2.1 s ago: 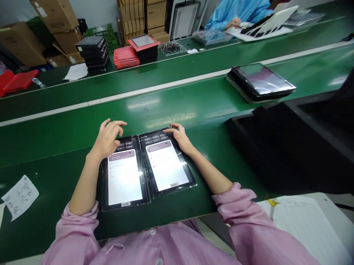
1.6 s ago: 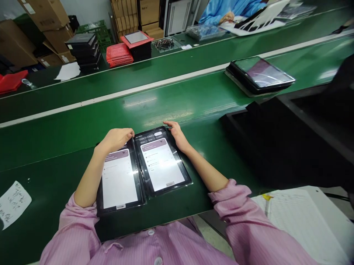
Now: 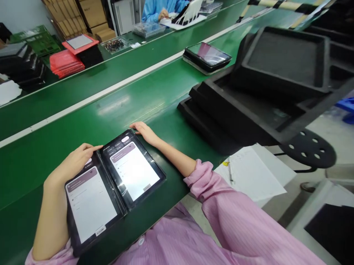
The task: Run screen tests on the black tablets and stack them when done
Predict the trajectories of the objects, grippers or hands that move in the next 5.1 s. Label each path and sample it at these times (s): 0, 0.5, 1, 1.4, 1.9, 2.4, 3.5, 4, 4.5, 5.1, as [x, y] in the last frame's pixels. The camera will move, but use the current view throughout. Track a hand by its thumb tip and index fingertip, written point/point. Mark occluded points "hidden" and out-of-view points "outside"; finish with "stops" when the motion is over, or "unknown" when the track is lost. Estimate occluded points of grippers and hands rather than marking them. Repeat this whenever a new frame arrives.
left hand: [92, 151]/[100, 146] [82, 162]/[85, 141] [87, 157]/[88, 141] [86, 153]/[92, 149] [88, 154]/[93, 146] [91, 179]/[92, 144] [103, 178]/[105, 164] [103, 177]/[103, 160] [103, 177]/[104, 161] [104, 177]/[103, 154]
right hand: [135, 122]/[128, 128] [133, 134]/[127, 127] [131, 144]/[130, 124] [134, 133]/[134, 124] [134, 132]/[134, 124] [134, 144]/[132, 128] [140, 149]/[140, 141] stops

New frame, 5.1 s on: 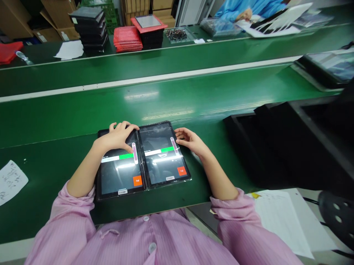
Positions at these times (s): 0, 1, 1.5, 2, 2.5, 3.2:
left hand: [134, 151]/[138, 131] [130, 152]/[130, 127] [130, 153]/[130, 127] [103, 147]/[106, 132] [102, 145]/[95, 129] [100, 185]/[98, 167]
right hand: [175, 141]/[175, 132] [175, 141]/[175, 133] [175, 142]/[175, 132] [175, 141]/[174, 132] [174, 141]/[173, 132] [160, 183]/[154, 180]

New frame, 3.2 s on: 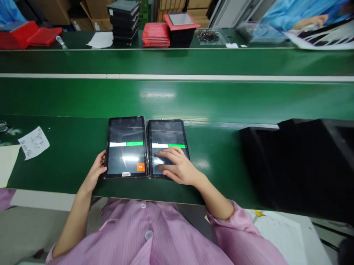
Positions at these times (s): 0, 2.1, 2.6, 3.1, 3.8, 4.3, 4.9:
black tablet in plastic film: [127, 147] [133, 151] [130, 150] [127, 150] [136, 148] [144, 147] [144, 147]
black tablet in plastic film: [168, 147] [172, 139] [173, 145] [174, 155] [125, 148] [100, 161] [106, 153]
left hand: [106, 163]/[107, 149] [157, 128]/[150, 115] unknown
right hand: [162, 173]/[157, 171] [186, 128]/[185, 127] unknown

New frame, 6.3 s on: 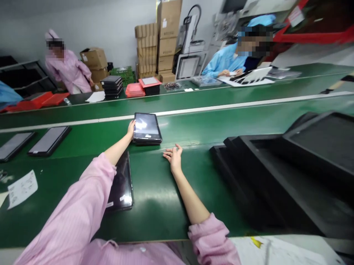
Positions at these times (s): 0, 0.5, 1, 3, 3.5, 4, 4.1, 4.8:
black tablet in plastic film: [120, 184] [120, 184] [113, 188] hidden hidden hidden hidden hidden
right hand: [174, 145]/[175, 145] [138, 178]/[138, 174] [134, 171]/[137, 166] [76, 219]/[64, 225] [78, 217]/[67, 223] [78, 221]/[65, 224] [84, 209]/[72, 210] [241, 263]/[231, 248]

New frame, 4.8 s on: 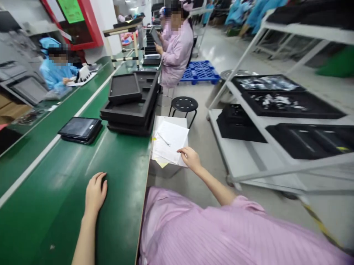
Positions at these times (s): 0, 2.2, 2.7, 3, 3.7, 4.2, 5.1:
black tablet with white label: outside outside outside outside outside [10, 231] [97, 211]
right hand: [181, 153]/[175, 153] [161, 146]/[167, 145] [164, 137]/[163, 138] unknown

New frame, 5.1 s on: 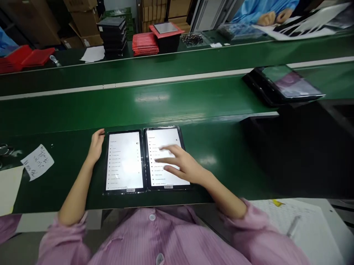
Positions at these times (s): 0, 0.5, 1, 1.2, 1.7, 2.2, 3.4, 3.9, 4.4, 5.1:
left hand: [101, 138]/[102, 134] [114, 154]/[100, 129] [110, 166]/[104, 134] [110, 169]/[104, 134] [114, 160]/[104, 133] [113, 155]/[105, 133] [139, 153]/[143, 141] [128, 133]/[131, 130] [141, 120]/[139, 133] [146, 136]/[147, 129]
right hand: [164, 169]/[157, 165] [191, 152]/[174, 150] [166, 164]/[158, 164] [171, 161]/[162, 161] [172, 152]/[165, 153] [180, 146]/[169, 143] [185, 133]/[171, 134] [179, 135]/[170, 131] [185, 130]/[179, 123] [183, 128]/[175, 129]

